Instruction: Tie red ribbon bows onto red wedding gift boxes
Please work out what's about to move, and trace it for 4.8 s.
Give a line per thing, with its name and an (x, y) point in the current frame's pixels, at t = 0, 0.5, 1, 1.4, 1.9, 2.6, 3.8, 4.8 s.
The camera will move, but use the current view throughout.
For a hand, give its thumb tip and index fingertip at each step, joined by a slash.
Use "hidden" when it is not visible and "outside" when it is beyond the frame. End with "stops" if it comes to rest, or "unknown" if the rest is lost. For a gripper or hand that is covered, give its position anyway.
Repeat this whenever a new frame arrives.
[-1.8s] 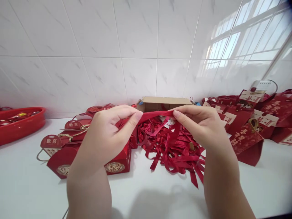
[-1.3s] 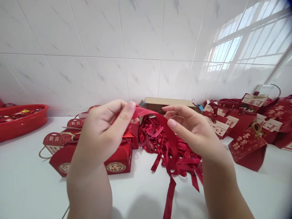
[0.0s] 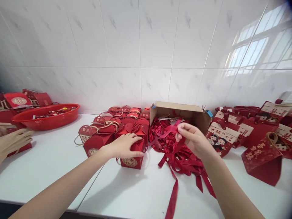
red satin ribbon: (172, 157) (171, 170) (173, 173) (175, 176) (179, 181) (175, 159) (173, 180) (173, 183)
red gift box with cord handle: (132, 155) (150, 161) (151, 162) (154, 163) (159, 162) (157, 160) (158, 163) (160, 164)
left hand: (144, 153)/(144, 139) (152, 139)/(147, 143) (155, 157)/(156, 146) (156, 156)/(157, 151) (165, 140)/(164, 144) (151, 138)/(150, 137) (149, 146)/(149, 140) (151, 145)/(150, 143)
right hand: (178, 129)/(178, 132) (176, 138)/(175, 137) (167, 147)/(169, 148) (166, 148)/(168, 150) (174, 141)/(174, 143) (186, 115)/(183, 121) (159, 146)/(159, 153) (157, 150)/(159, 156)

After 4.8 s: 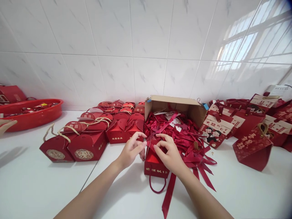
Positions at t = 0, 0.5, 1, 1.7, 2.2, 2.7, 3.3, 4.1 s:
red satin ribbon: (172, 179) (172, 168) (174, 165) (166, 148) (163, 151) (162, 149) (160, 149) (160, 148)
left hand: (147, 142)/(146, 139) (131, 128)/(129, 133) (143, 139)/(141, 138) (153, 146)/(146, 149) (153, 145)/(146, 148) (154, 148)/(145, 147) (139, 148)/(140, 152) (137, 150)/(136, 149)
right hand: (154, 146)/(156, 153) (166, 136)/(164, 138) (169, 152)/(170, 149) (184, 147)/(183, 147) (183, 154)/(190, 157) (182, 150)/(179, 153) (188, 172)/(183, 169) (179, 152)/(182, 155)

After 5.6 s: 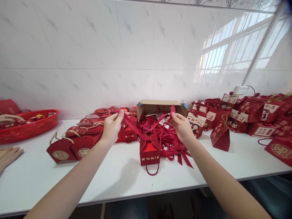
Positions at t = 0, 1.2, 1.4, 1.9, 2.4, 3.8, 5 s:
red satin ribbon: (149, 136) (148, 127) (148, 123) (149, 122) (148, 142) (149, 143) (151, 139)
left hand: (125, 111)/(128, 114) (154, 111)/(153, 114) (148, 112)/(145, 118) (149, 119)/(150, 120) unknown
right hand: (172, 114)/(170, 115) (152, 104)/(151, 111) (153, 109)/(151, 113) (156, 114)/(151, 113) (183, 140)/(183, 140) (153, 142)/(159, 142) (150, 138)/(151, 136)

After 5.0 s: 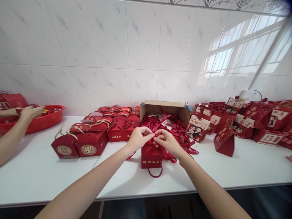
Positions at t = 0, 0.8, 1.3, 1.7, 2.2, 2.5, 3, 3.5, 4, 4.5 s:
red satin ribbon: (153, 139) (150, 144) (154, 139) (152, 141) (153, 143) (152, 144) (153, 146) (154, 148) (155, 152) (153, 155)
red gift box with cord handle: (151, 155) (154, 158) (153, 158) (154, 158) (154, 160) (154, 159) (154, 165) (151, 166) (150, 171) (152, 171)
left hand: (157, 134)/(154, 136) (149, 141)/(140, 149) (158, 129)/(160, 127) (150, 141)/(151, 142) (153, 143)/(151, 143) (152, 143)/(151, 139) (152, 144)/(151, 141) (152, 150)/(152, 150) (150, 151)/(153, 152) (144, 152)/(151, 153)
right hand: (153, 139)/(154, 136) (153, 141)/(154, 143) (153, 141)/(158, 148) (155, 138)/(157, 141) (154, 140)/(154, 140) (153, 145)/(152, 144) (153, 147)/(154, 155) (156, 148)/(152, 153) (157, 149)/(155, 141) (162, 155)/(150, 158)

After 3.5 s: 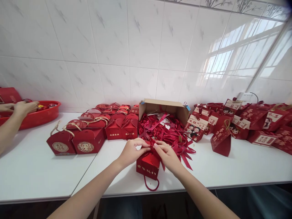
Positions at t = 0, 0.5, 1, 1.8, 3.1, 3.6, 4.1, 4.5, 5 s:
red satin ribbon: (152, 146) (154, 150) (152, 153) (152, 152) (155, 151) (156, 151) (158, 150) (160, 151) (157, 152)
red gift box with cord handle: (149, 164) (149, 168) (149, 168) (149, 168) (151, 168) (152, 168) (152, 167) (156, 167) (155, 166)
left hand: (150, 148)/(151, 148) (149, 149)/(151, 150) (142, 149)/(150, 151) (148, 147)/(146, 150) (155, 151)/(148, 152) (155, 152)/(148, 153) (157, 152)/(148, 153) (159, 154)/(152, 154) (151, 141)/(150, 146)
right hand: (154, 146)/(150, 150) (155, 147)/(153, 139) (160, 153)/(148, 155) (161, 153)/(147, 156) (159, 142)/(162, 144) (160, 140)/(165, 142) (162, 138)/(169, 141) (165, 139)/(173, 142) (179, 149)/(177, 147)

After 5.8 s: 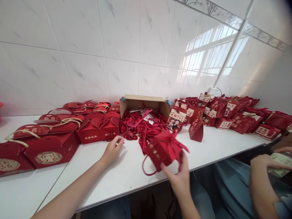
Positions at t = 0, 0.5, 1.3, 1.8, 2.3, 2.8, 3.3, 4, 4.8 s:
red satin ribbon: (171, 141) (203, 127) (207, 128) hidden hidden hidden hidden hidden hidden
red gift box with cord handle: (163, 151) (200, 132) (222, 137) stops
red gift box with cord handle: (110, 127) (110, 127) (111, 128) (113, 132) (114, 132) (115, 132) (117, 134) (121, 146) (122, 147)
red satin ribbon: hidden hidden hidden hidden hidden hidden hidden (156, 148) (152, 189)
left hand: (125, 139)/(124, 143) (127, 140)/(125, 143) (111, 134)/(104, 127) (113, 135)/(111, 132) (116, 137)/(114, 129) (118, 137)/(107, 125) (121, 138)/(106, 128) (122, 153)/(106, 138) (138, 182)/(130, 193)
right hand: (163, 162)/(178, 148) (192, 136)/(210, 137) unknown

